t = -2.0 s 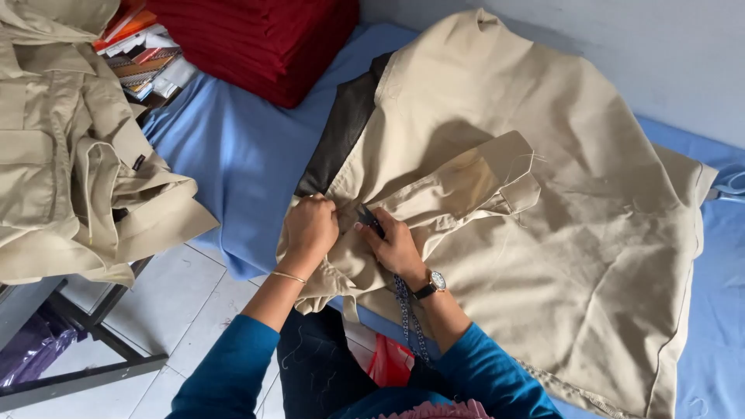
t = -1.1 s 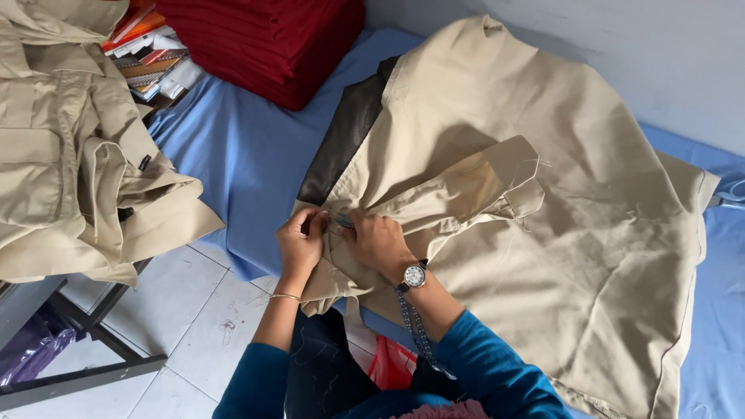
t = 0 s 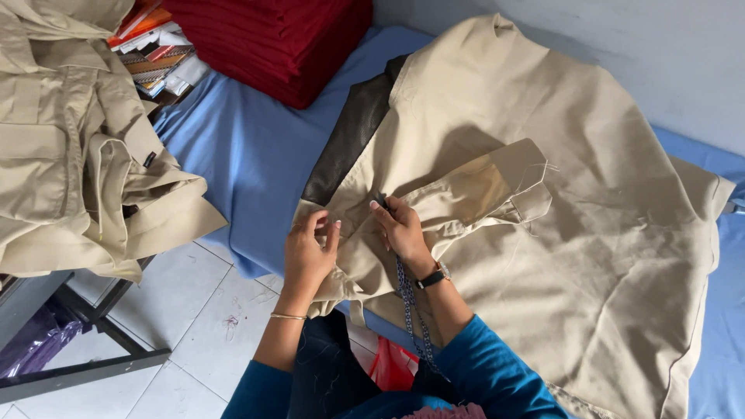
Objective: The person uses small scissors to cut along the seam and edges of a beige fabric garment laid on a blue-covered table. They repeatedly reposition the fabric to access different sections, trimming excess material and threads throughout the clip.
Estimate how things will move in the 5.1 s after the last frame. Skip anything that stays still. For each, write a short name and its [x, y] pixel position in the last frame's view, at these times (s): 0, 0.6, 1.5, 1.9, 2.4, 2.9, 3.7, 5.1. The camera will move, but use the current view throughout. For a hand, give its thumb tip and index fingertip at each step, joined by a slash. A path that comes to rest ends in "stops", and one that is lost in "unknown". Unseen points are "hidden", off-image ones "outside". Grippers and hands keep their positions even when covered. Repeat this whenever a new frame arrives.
small black thread snips with patterned strap: [383, 204] [352, 224] [342, 225] [390, 195] [410, 187] [381, 200] [370, 207] [370, 208]
left hand: [339, 222]/[329, 214] [329, 222]/[328, 221] [330, 226]/[328, 226] [264, 254]/[284, 256] [336, 225]/[328, 213] [365, 206]/[335, 185] [338, 194]/[333, 184] [343, 208]/[333, 191]
right hand: [373, 204]/[375, 217] [344, 231]/[356, 226] [341, 235]/[350, 229] [386, 192]/[382, 201] [413, 179]/[406, 193] [373, 208]/[379, 205] [359, 213]/[368, 207] [359, 210]/[370, 208]

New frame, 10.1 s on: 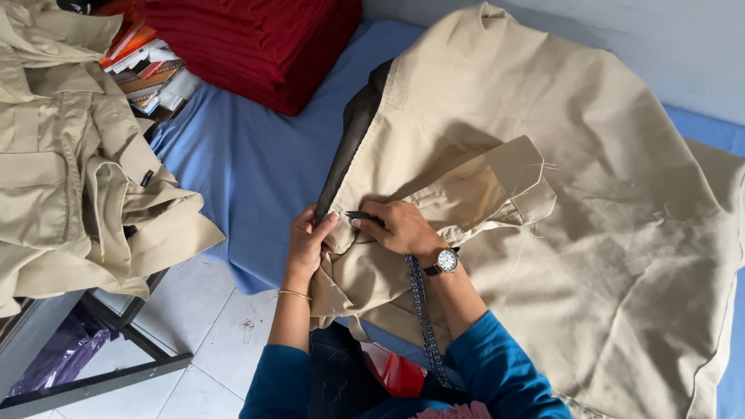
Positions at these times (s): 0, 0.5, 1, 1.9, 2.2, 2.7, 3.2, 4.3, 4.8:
beige shirt with dark mesh panel: [506, 199] [505, 199] [506, 198] [506, 198] [505, 199] [504, 199] [504, 198] [509, 216] [517, 206]
left hand: [335, 216]/[331, 208] [336, 216]/[331, 209] [336, 215]/[331, 206] [332, 212]/[304, 193] [341, 213]/[336, 206] [334, 212]/[334, 216] [336, 216]/[334, 219] [368, 224]/[364, 196] [362, 218]/[364, 205]
right hand: [354, 221]/[363, 224] [351, 222]/[363, 225] [352, 222]/[364, 223] [358, 209]/[364, 216] [363, 208]/[366, 220] [353, 225]/[366, 219] [348, 222]/[361, 219] unknown

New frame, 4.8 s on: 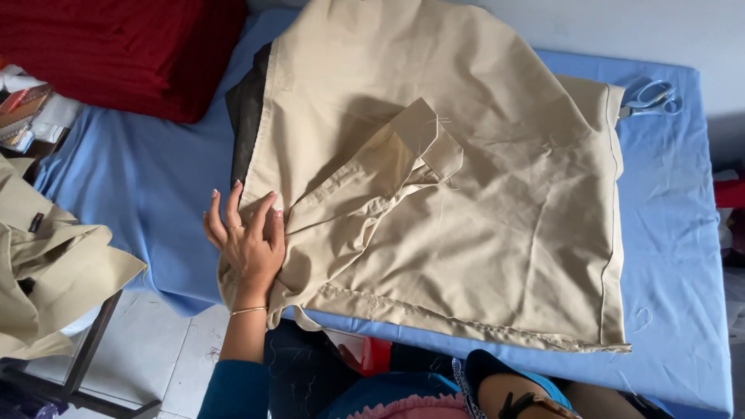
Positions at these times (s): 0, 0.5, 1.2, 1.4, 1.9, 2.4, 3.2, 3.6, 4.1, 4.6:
beige shirt with dark mesh panel: [421, 166] [420, 169] [415, 176] [411, 181] [412, 180] [415, 188] [414, 178] [413, 188] [409, 197] [414, 201]
small black thread snips with patterned strap: hidden [646, 370] [434, 262] [396, 371] [408, 351] [396, 386] [420, 279] [433, 317] [436, 297] [417, 307]
left hand: [277, 210]/[275, 197] [398, 199]/[388, 189] [372, 218]/[367, 219] [374, 220]/[369, 223] [368, 221]/[366, 226] [388, 244]/[369, 218] [389, 266]/[383, 260] [385, 273]/[382, 267] [370, 296]/[373, 302] [371, 294]/[375, 294]

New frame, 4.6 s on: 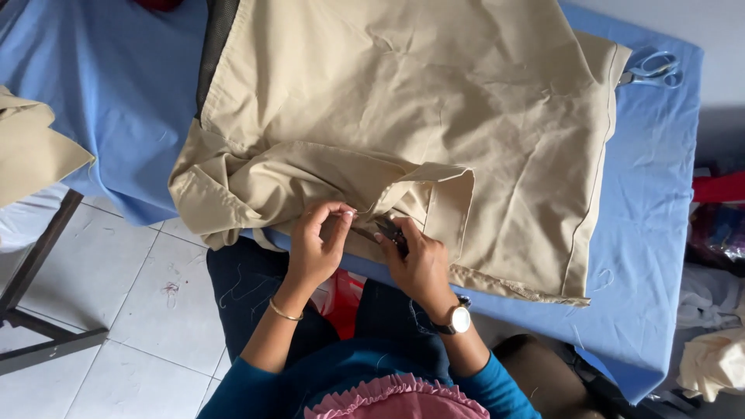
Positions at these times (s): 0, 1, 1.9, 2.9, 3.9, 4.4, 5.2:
small black thread snips with patterned strap: [393, 235] [377, 239] [369, 235] [367, 238] [415, 194] [410, 200] [381, 207]
left hand: [348, 212]/[352, 213] [355, 222]/[350, 225] [352, 226]/[350, 232] [342, 226]/[344, 237] [345, 199]/[346, 203] [338, 222]/[336, 205] [360, 196]/[363, 207]
right hand: [380, 237]/[391, 228] [373, 247]/[387, 235] [369, 243]/[378, 241] [365, 248]/[375, 246] [392, 183]/[380, 168] [384, 201]/[382, 195] [372, 216]/[378, 203]

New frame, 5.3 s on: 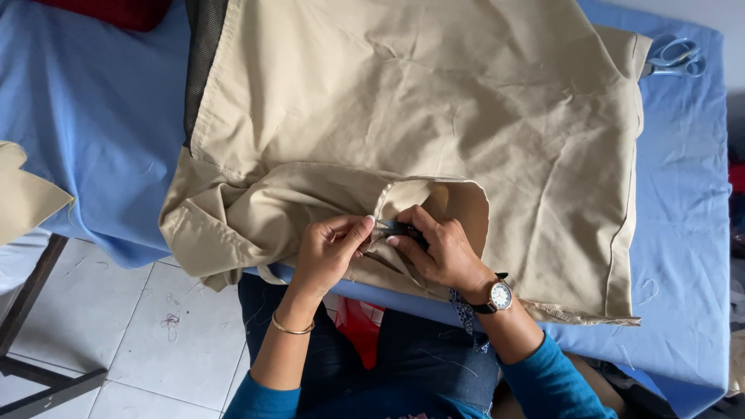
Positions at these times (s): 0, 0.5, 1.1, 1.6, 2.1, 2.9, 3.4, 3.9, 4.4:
small black thread snips with patterned strap: [403, 230] [406, 235] [402, 234] [391, 234] [401, 232] [407, 252] [406, 248] [423, 277] [443, 330]
left hand: [373, 221]/[378, 230] [373, 222]/[376, 227] [375, 218]/[375, 226] [371, 220]/[372, 236] [378, 223]/[380, 228] [388, 233]/[395, 241] [397, 231]/[400, 235] [383, 230]/[389, 235] [400, 249]/[391, 246]
right hand: [393, 241]/[398, 227] [393, 246]/[398, 230] [388, 245]/[395, 230] [384, 244]/[392, 229] [392, 246]/[397, 235] [401, 257]/[409, 252] [396, 250]/[403, 250] [405, 282]/[419, 272] [436, 329]/[422, 311]

